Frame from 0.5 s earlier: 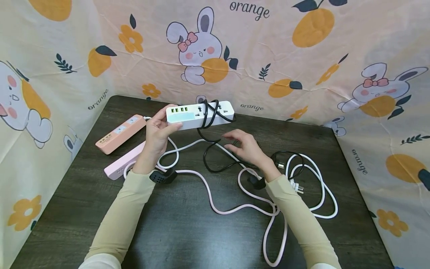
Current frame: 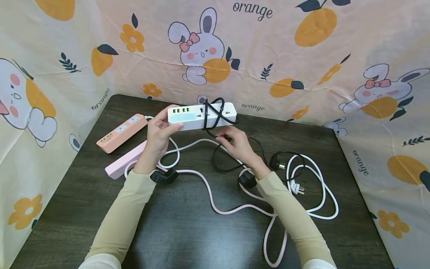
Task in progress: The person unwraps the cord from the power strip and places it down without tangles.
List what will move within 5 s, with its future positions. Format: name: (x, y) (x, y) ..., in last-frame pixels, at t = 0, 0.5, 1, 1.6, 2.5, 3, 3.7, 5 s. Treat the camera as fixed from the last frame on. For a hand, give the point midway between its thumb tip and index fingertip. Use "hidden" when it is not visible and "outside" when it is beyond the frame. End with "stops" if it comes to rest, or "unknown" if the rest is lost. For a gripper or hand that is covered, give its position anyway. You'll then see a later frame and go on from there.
white power strip with black cord: (202, 116) (204, 119) (201, 115) (203, 119) (188, 112) (185, 116) (160, 111) (169, 116)
left hand: (180, 116) (181, 118) (179, 116) (180, 119) (166, 114) (163, 116) (141, 114) (157, 114)
right hand: (216, 137) (245, 120) (251, 131) (274, 112) (319, 128) (349, 136) (357, 153) (328, 149)

